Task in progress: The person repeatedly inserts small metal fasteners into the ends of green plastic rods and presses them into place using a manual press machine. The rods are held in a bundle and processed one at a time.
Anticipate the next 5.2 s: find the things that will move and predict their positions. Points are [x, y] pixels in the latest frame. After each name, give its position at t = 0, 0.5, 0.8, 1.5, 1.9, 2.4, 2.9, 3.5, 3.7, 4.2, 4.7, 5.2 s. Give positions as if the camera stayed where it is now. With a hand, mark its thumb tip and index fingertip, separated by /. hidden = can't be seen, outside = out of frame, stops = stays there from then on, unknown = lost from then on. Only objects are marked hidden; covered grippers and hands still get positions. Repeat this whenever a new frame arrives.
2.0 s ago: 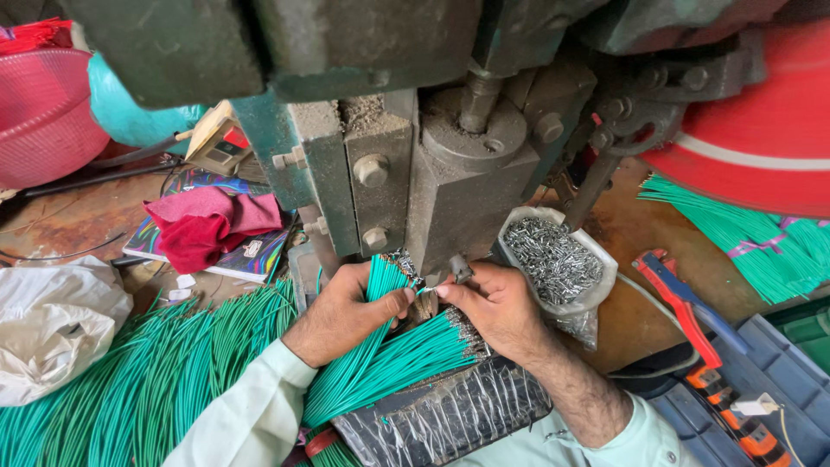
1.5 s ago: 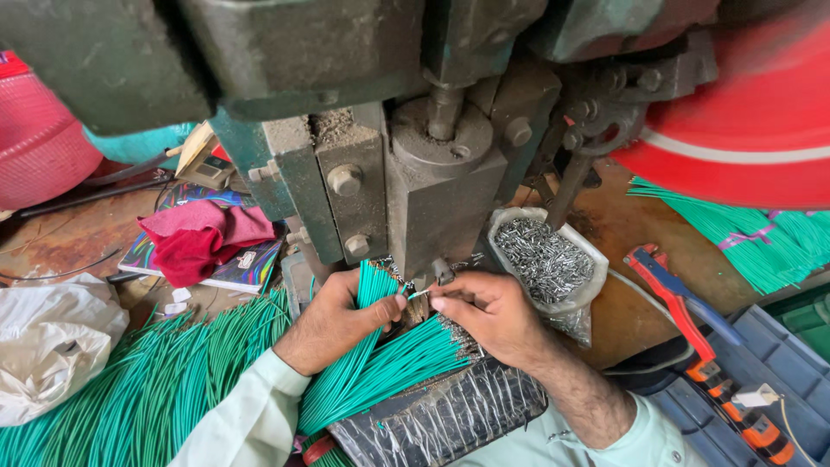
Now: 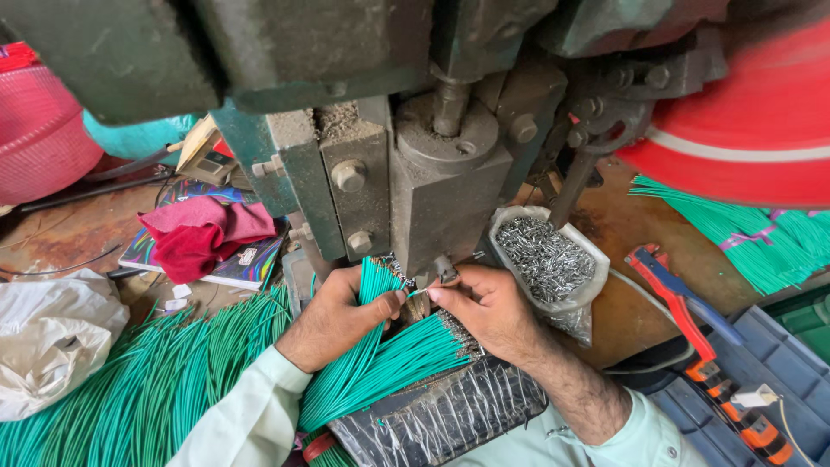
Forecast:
small metal fastener: hidden [491, 328] [455, 287] [425, 290] hidden hidden hidden hidden hidden hidden hidden hidden
small metal fastener: hidden hidden hidden hidden [487, 329] [433, 287] [429, 293] hidden hidden hidden hidden hidden
small metal fastener: hidden hidden hidden hidden hidden hidden hidden [482, 343] [488, 328] [434, 287] [425, 291] [427, 291]
right hand: [436, 297]/[430, 292] [494, 328]/[506, 327] [459, 291]/[449, 281] [438, 298]/[434, 292] [491, 329]/[491, 320] [454, 288]/[443, 279] [438, 288]/[433, 284] [491, 349]/[491, 335] [497, 333]/[495, 323] [445, 291]/[440, 287] [439, 293]/[436, 289] [445, 304]/[438, 294]

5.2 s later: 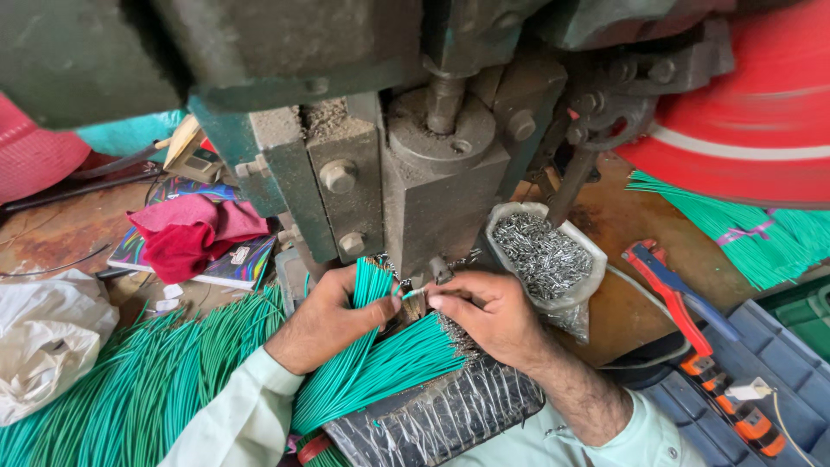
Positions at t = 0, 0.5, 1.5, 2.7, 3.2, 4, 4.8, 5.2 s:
handful of small metal fasteners: hidden [553, 266] [488, 333] stops
small metal fastener: hidden hidden [487, 303] [423, 287] hidden hidden hidden hidden
small metal fastener: hidden hidden hidden hidden hidden [457, 281] [415, 291] [415, 291]
left hand: [396, 305]/[395, 305] [402, 311]/[396, 306] [386, 298]/[368, 291] [393, 303]/[394, 306] stops
right hand: [439, 304]/[431, 294] [552, 275]/[542, 252] [503, 315]/[490, 308] [437, 288]/[431, 286] [431, 288]/[429, 287] [467, 280]/[457, 274] [427, 294]/[428, 291] [429, 294]/[427, 291]

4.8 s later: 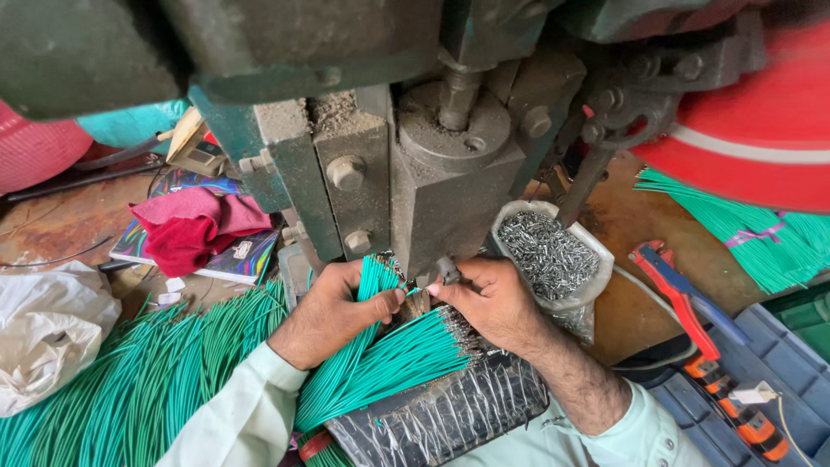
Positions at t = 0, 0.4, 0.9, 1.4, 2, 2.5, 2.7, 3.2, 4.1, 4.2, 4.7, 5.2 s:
small metal fastener: hidden hidden [493, 324] [434, 285] [423, 288] hidden hidden hidden hidden hidden hidden hidden
small metal fastener: hidden hidden hidden hidden hidden [496, 312] [495, 297] [424, 289] hidden hidden hidden hidden
small metal fastener: hidden hidden hidden hidden hidden hidden hidden hidden [485, 314] [485, 303] [434, 285] [425, 290]
right hand: [435, 292]/[436, 289] [437, 293]/[435, 289] [498, 330]/[499, 321] [446, 286]/[438, 281] [437, 292]/[438, 288] [503, 312]/[504, 302] [497, 304]/[501, 298] [440, 290]/[440, 289] [492, 315]/[493, 311] [493, 303]/[491, 298] [449, 286]/[440, 283] [436, 291]/[434, 285]

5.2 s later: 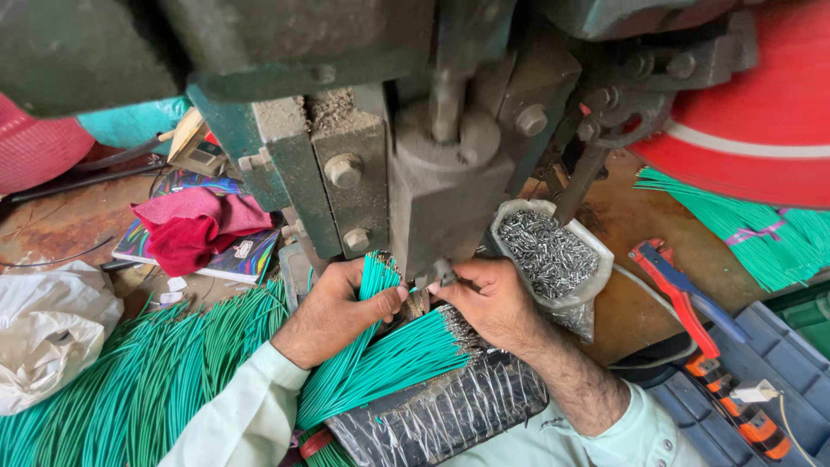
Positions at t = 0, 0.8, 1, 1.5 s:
small metal fastener: hidden [471, 285] [447, 284] [426, 290]
right hand: [435, 290]/[433, 284] [478, 294]/[474, 288] [459, 284]/[447, 279] [435, 288]/[436, 284]

